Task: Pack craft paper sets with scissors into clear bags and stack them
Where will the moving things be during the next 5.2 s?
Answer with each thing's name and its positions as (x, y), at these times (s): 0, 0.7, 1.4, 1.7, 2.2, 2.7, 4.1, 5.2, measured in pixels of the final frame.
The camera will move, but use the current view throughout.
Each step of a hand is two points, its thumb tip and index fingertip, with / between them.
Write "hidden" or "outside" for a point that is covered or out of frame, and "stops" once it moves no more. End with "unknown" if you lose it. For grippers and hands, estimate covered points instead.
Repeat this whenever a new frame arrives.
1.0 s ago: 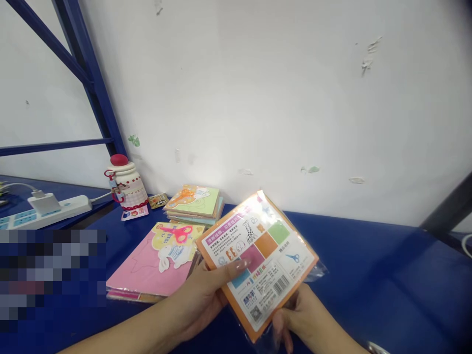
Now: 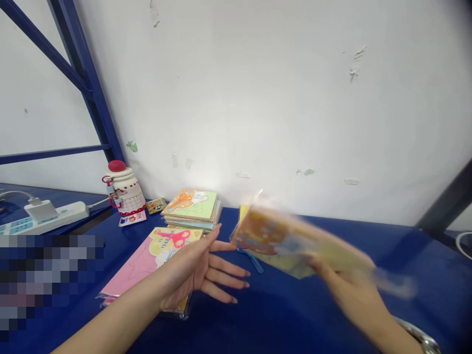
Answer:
orange and pale green craft paper set: (299, 244) (266, 267) (270, 341) (262, 342) (256, 326) (267, 290) (268, 295) (258, 284)
clear plastic bag: (310, 248) (269, 259) (270, 341) (262, 342) (256, 326) (269, 280) (267, 288) (255, 277)
blue scissors: (253, 261) (253, 261) (253, 261) (253, 261) (247, 263) (257, 224) (249, 290) (235, 314)
left hand: (224, 230)/(241, 251) (250, 274)/(250, 243) outside/(293, 341) outside/(298, 353) outside/(286, 349) (254, 312)/(255, 287) (260, 313)/(261, 281) (251, 288)/(253, 272)
right hand: (304, 257)/(289, 238) (287, 263)/(273, 250) (311, 223)/(288, 236) (237, 251)/(256, 256) (239, 251)/(249, 252) (269, 203)/(297, 224) (274, 252)/(283, 253) (280, 254)/(268, 241)

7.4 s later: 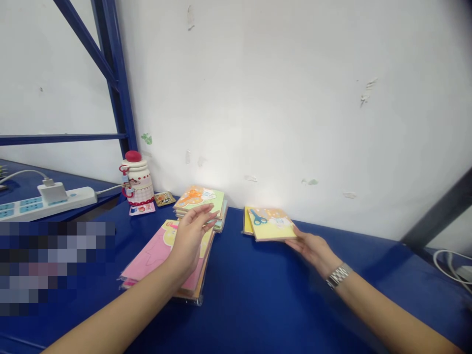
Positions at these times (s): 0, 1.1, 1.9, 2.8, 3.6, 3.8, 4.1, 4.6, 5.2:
pink craft paper set with rabbit cover: (159, 254) (179, 254) (218, 246) (271, 274) (259, 247) (282, 274) (283, 271) (276, 270) (276, 276)
clear plastic bag: (159, 256) (179, 257) (219, 246) (271, 274) (259, 247) (281, 283) (283, 281) (276, 281) (278, 284)
pink scissors: hidden (189, 231) hidden hidden hidden (274, 259) (272, 257) (269, 255) (265, 259)
left hand: (214, 211)/(211, 207) (201, 292)/(203, 246) (216, 261)/(211, 256) (242, 229)/(243, 228) (254, 261)/(254, 241) (268, 300)/(279, 262) (263, 303)/(281, 266) (261, 295)/(260, 245) (265, 305)/(272, 253)
right hand: (291, 223)/(288, 224) (316, 235)/(323, 219) (300, 252)/(300, 227) (288, 266)/(276, 260) (282, 310)/(281, 304) (277, 324)/(276, 311) (292, 314)/(292, 302) (288, 294)/(278, 271) (293, 290)/(275, 262)

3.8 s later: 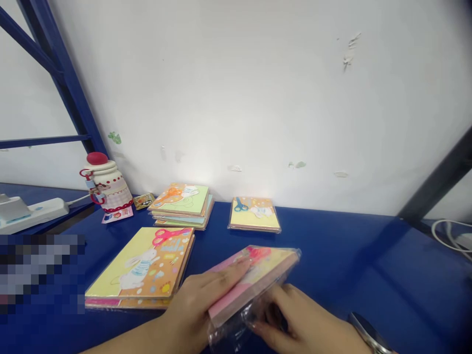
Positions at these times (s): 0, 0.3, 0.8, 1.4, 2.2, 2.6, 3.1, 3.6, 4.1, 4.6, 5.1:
pink craft paper set with rabbit cover: (249, 278) (248, 276) (244, 274) (243, 281) (242, 285) (241, 286) (250, 283) (289, 234) (265, 268) (236, 266) (242, 264)
clear plastic bag: (248, 290) (248, 288) (244, 288) (246, 291) (249, 286) (245, 287) (225, 273) (197, 215) (214, 210) stops
pink scissors: (257, 255) (253, 253) (250, 251) (246, 256) (238, 248) (238, 248) (249, 245) (257, 238) (266, 230) (267, 263) (280, 276)
left hand: (240, 309)/(251, 262) (237, 311)/(250, 267) (237, 300)/(233, 243) (240, 313)/(243, 252) (219, 236)/(231, 254) (218, 233)/(229, 248) (205, 217)/(215, 216) (176, 197)/(169, 186) (237, 266)/(262, 257) (224, 247)/(230, 252) (225, 249)/(232, 252)
right hand: (255, 332)/(256, 317) (270, 320)/(270, 306) (268, 296)/(257, 270) (276, 289)/(253, 260) (284, 280)/(262, 253) (285, 280)/(256, 257) (292, 274)/(265, 254) (307, 240)/(299, 248) (309, 260)/(289, 235) (271, 315)/(266, 257) (281, 278)/(280, 240)

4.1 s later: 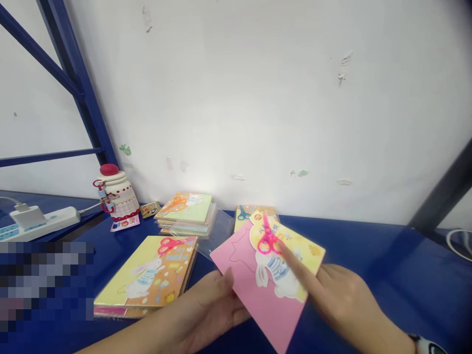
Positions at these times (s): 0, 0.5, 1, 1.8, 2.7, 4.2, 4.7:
pink craft paper set with rabbit cover: (267, 277) (241, 276) (246, 273) (251, 276) (254, 273) (250, 282) (253, 281)
pink scissors: (268, 239) (271, 273) (284, 283) (309, 303) stops
left hand: (240, 276)/(265, 266) (228, 256)/(233, 261) (229, 258)/(235, 261) (226, 251)/(233, 256) (225, 262)/(236, 253) (253, 324)/(258, 274) (254, 308)/(252, 272)
right hand: (313, 270)/(291, 244) (275, 327)/(269, 267) (285, 289)/(283, 250) unknown

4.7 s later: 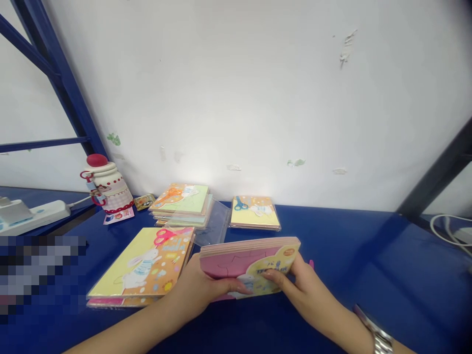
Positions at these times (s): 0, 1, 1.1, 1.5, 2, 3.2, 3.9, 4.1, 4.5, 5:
pink craft paper set with rabbit cover: (249, 267) (248, 268) (247, 267) (244, 269) (250, 267) (294, 222) (292, 224) (315, 207) (297, 220) (288, 227)
clear plastic bag: (214, 222) (214, 222) (214, 222) (214, 222) (214, 222) (214, 222) (210, 218) (204, 201) (236, 287) (231, 297)
left hand: (251, 292)/(249, 259) (241, 287)/(244, 253) (240, 289)/(244, 247) (245, 301)/(253, 248) (250, 291)/(250, 259) (186, 254)/(220, 236) (193, 237)/(214, 225) (190, 214)/(186, 193) (222, 244)/(229, 236) (219, 244)/(231, 230)
right hand: (267, 270)/(263, 255) (272, 271)/(273, 233) (276, 269)/(286, 222) (276, 269)/(264, 242) (268, 262)/(291, 216) (302, 225)/(303, 216) (304, 221)/(298, 218) (325, 209)/(319, 203) (309, 232)/(308, 214) (305, 227)/(292, 220)

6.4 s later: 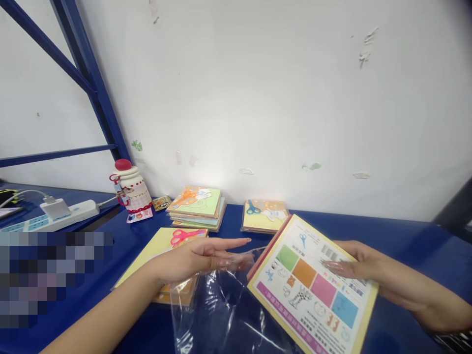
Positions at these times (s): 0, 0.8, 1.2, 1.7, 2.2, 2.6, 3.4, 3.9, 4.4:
pink craft paper set with rabbit cover: (313, 290) (307, 288) (300, 287) (303, 284) (292, 278) (288, 287) (286, 287) (291, 294) (289, 294)
clear plastic bag: (225, 307) (217, 316) (226, 319) (226, 320) (226, 312) (223, 318) (221, 316) (225, 320) (229, 319)
left hand: (230, 264)/(248, 241) (242, 291)/(262, 259) (252, 280)/(265, 272) (251, 280)/(263, 275) (248, 264)/(257, 259) (251, 296)/(261, 291) (250, 288)/(254, 283) (251, 303)/(258, 297) (255, 301)/(262, 292)
right hand: (327, 267)/(302, 258) (319, 267)/(301, 263) (310, 261)/(294, 261) (314, 261)/(297, 258) (304, 253)/(286, 252) (304, 255)/(286, 258) (299, 259)/(278, 256) (309, 277)/(284, 269) (303, 272)/(281, 264)

